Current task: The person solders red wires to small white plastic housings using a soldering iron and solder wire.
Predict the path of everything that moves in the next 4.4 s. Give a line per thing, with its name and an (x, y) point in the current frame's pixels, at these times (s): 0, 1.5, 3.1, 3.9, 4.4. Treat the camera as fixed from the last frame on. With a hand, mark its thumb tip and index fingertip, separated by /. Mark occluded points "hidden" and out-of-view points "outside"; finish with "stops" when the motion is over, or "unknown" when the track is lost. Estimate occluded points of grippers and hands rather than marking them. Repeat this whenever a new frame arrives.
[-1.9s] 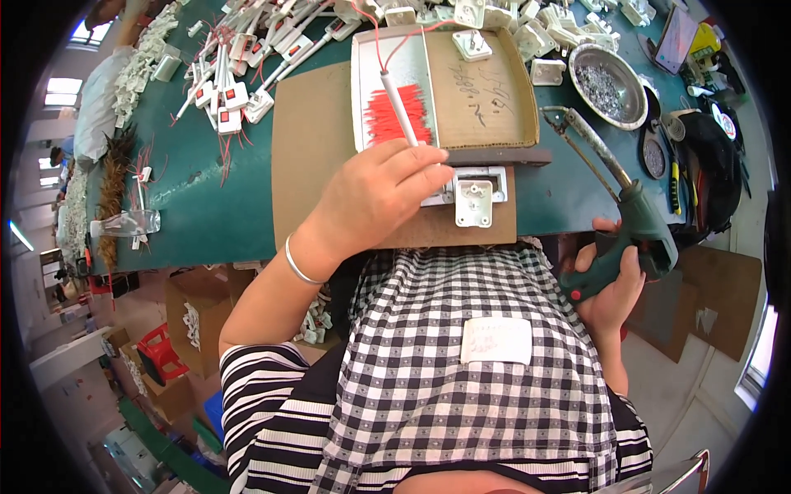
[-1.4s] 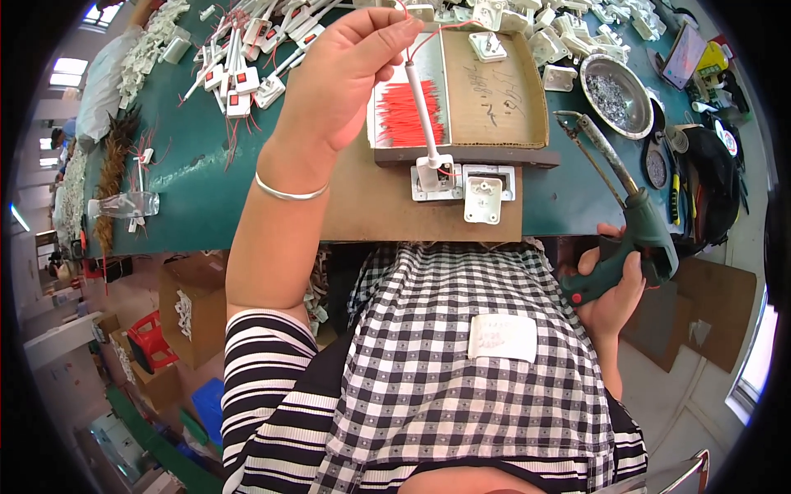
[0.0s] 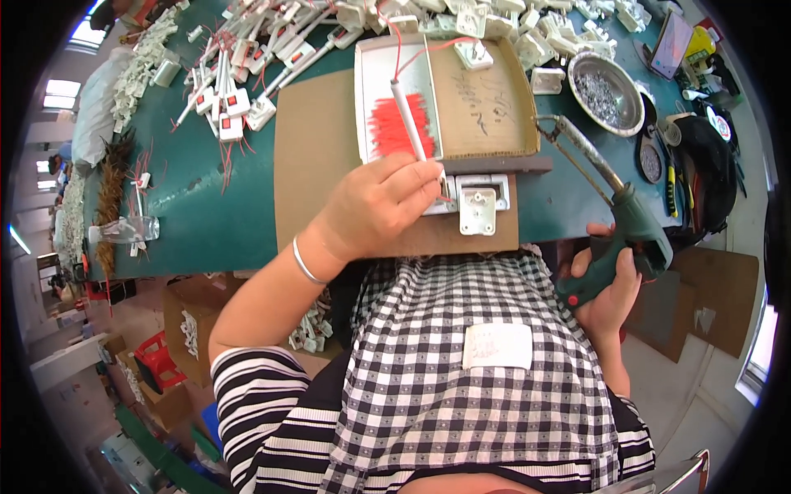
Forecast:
green soldering gun: (630, 215) (608, 232) (570, 267) (580, 263) (592, 259)
left hand: (418, 197)/(430, 187) (411, 234)/(421, 229) (431, 212)/(430, 207) (430, 211)/(429, 206) (413, 240)/(410, 227)
right hand: (626, 247)/(613, 218) (601, 266)/(590, 235) (549, 297)/(564, 258) (562, 290)/(562, 261) (572, 290)/(577, 252)

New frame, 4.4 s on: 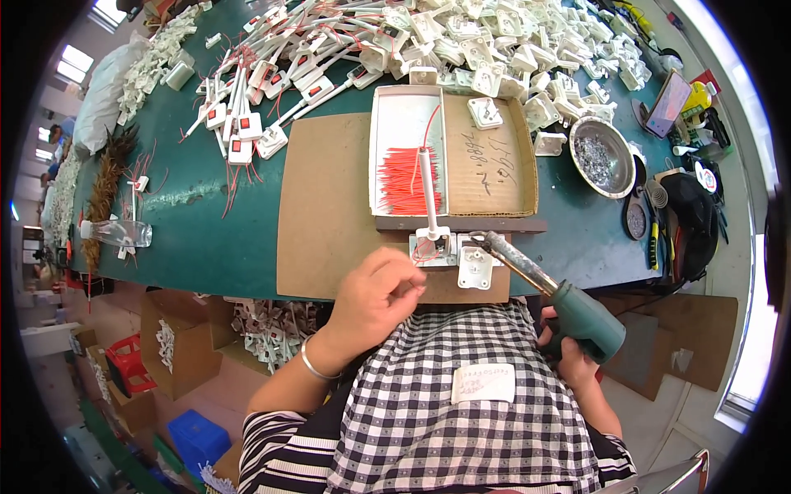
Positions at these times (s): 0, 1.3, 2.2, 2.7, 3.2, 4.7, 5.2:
green soldering gun: (576, 309) (557, 337) (552, 335) (550, 335) (568, 337) (575, 331) (576, 328)
left hand: (412, 285)/(412, 273) (457, 274)/(456, 269) (460, 274)/(459, 269) (459, 273)/(460, 268) (459, 273)/(457, 268) (414, 171)/(414, 172) (414, 160)/(414, 155)
right hand: (555, 337)/(562, 302) (538, 356)/(542, 337) (534, 351)/(536, 337) (531, 353)/(536, 339) (553, 351)/(547, 326) (550, 338)/(547, 326) (542, 344)/(546, 327)

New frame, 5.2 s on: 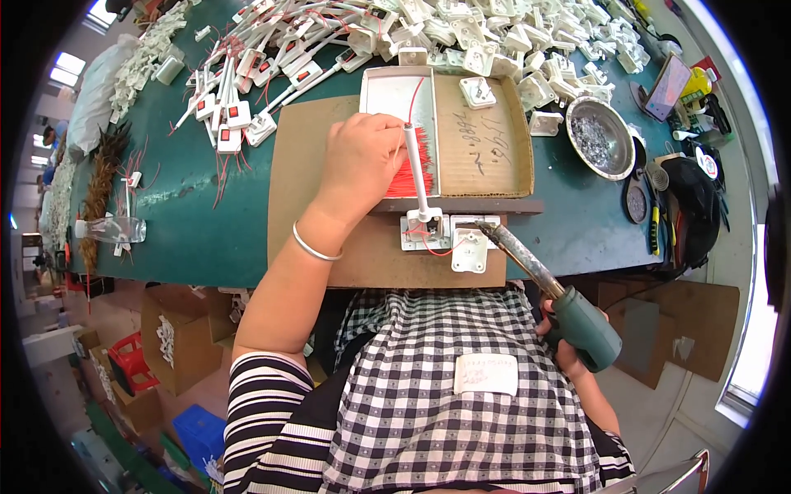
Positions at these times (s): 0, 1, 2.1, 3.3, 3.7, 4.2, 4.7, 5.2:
green soldering gun: (576, 315) (547, 318) (547, 318) (584, 331) (568, 332) (564, 330) (560, 333) (568, 332)
left hand: (406, 143)/(406, 138) (422, 253)/(421, 251) (423, 255)/(422, 251) (454, 252)/(455, 250) (458, 248)/(457, 250) stops
right hand: (542, 332)/(545, 314) (528, 335)/(528, 315) (528, 348)/(530, 313) (561, 347)/(554, 338) (549, 354)/(554, 331) (551, 354)/(559, 332) (550, 355)/(557, 335) (546, 361)/(560, 330)

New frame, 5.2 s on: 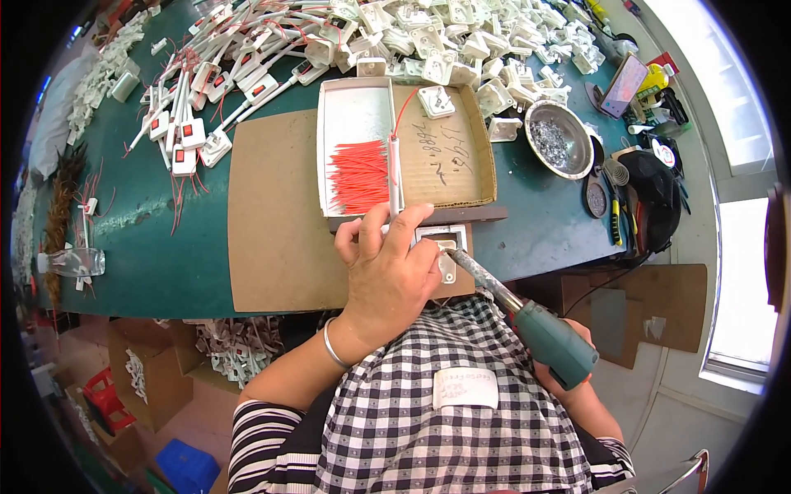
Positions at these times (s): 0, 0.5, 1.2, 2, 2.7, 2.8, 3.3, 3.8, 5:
green soldering gun: (541, 329) (571, 326) (567, 313) (602, 313) (590, 257) (590, 255) (606, 272) (595, 257) (589, 258)
white switch housing with tube and red wires: (397, 206) (397, 206) (402, 214) (357, 222) hidden hidden hidden hidden hidden
white square plastic housing: (446, 262) (446, 262) (441, 262) (430, 252) hidden hidden hidden hidden hidden
white square plastic housing: (435, 101) (435, 101) (435, 101) (435, 101) (435, 101) (435, 101) (425, 100) (427, 155) (405, 253)
left hand: (428, 261)/(425, 258) (424, 259)/(424, 259) (433, 274)/(431, 246) (442, 270)/(436, 222) (218, 363)/(190, 344) (211, 316)/(191, 292) (428, 117)/(427, 93) (429, 133)/(429, 122) (379, 256)/(409, 215)
right hand: (523, 359)/(533, 327) (541, 345)/(541, 328) (546, 336)/(536, 319) (588, 340)/(584, 301) (580, 285)/(573, 253) (580, 283)/(574, 253) (597, 293)/(590, 269) (589, 283)/(581, 255) (583, 288)/(568, 260)

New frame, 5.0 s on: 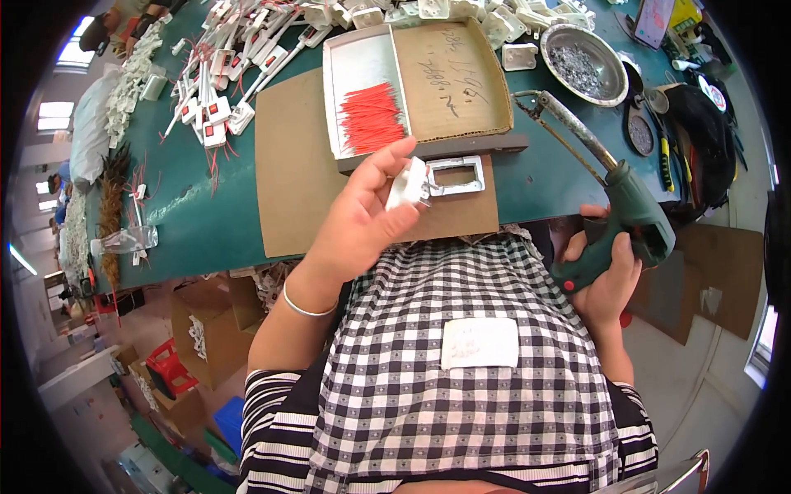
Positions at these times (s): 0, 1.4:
green soldering gun: (630, 198) (617, 183)
white square plastic housing: (409, 186) (461, 195)
left hand: (369, 186)/(416, 149) (317, 76)/(312, 67)
right hand: (624, 233)/(607, 200) (608, 213)/(601, 182)

